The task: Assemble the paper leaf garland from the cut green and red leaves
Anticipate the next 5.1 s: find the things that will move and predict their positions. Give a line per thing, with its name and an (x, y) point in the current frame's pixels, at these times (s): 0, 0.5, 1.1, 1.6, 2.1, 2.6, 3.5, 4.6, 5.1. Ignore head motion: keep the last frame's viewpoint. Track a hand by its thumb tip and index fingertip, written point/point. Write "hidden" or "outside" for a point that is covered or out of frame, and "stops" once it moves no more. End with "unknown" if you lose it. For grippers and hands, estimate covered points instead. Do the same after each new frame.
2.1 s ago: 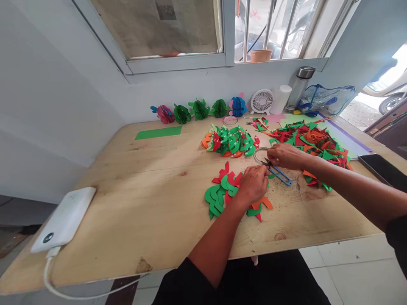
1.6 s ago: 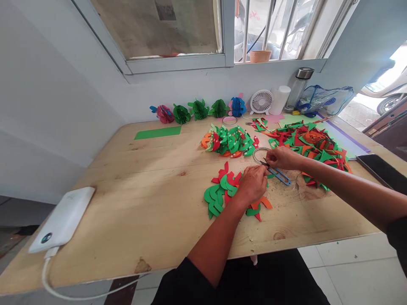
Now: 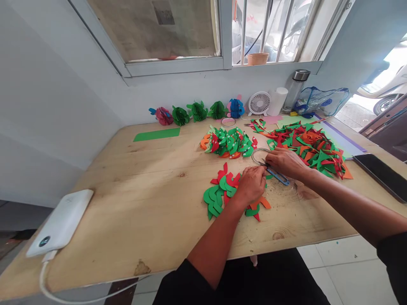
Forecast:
right hand: (268, 161)/(271, 165) (267, 164)/(272, 166) (265, 163)/(267, 163) (271, 154)/(272, 157) (266, 163)/(269, 164) (264, 161)/(267, 162) (267, 160)/(269, 162) stops

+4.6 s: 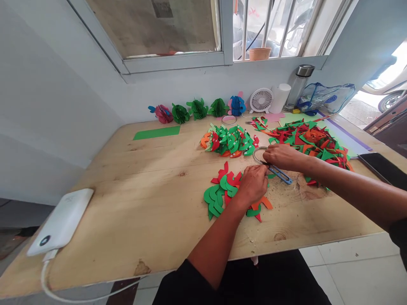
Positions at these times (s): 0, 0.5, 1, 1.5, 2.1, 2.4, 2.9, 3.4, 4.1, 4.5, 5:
thin wire strand: (265, 164) (266, 163) (267, 163) (265, 162) (266, 163) (270, 157) (266, 163) (265, 163) (267, 162) (265, 162) (269, 159)
right hand: (268, 160)/(270, 162) (269, 157)/(271, 159) (269, 161)/(271, 164) (268, 160)/(269, 162) (268, 159)/(270, 162) (275, 149)/(274, 153) (268, 159)/(270, 162) (269, 160)/(270, 162) (269, 161)/(271, 163) (267, 160)/(269, 161) (272, 154)/(272, 156)

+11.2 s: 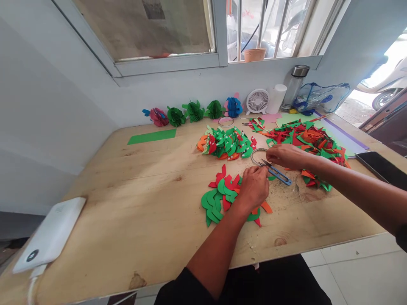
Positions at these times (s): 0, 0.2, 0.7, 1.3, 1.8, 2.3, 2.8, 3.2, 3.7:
thin wire strand: (266, 163) (265, 164) (263, 164) (266, 162) (263, 164) (267, 159) (266, 162) (275, 161) (276, 159)
right hand: (270, 158)/(271, 161) (267, 160)/(269, 163) (266, 162)/(268, 163) (269, 158)/(271, 161) (266, 161)/(268, 163) (270, 154)/(271, 157) (268, 158)/(269, 161) (281, 153)/(279, 157) (286, 147)/(283, 151)

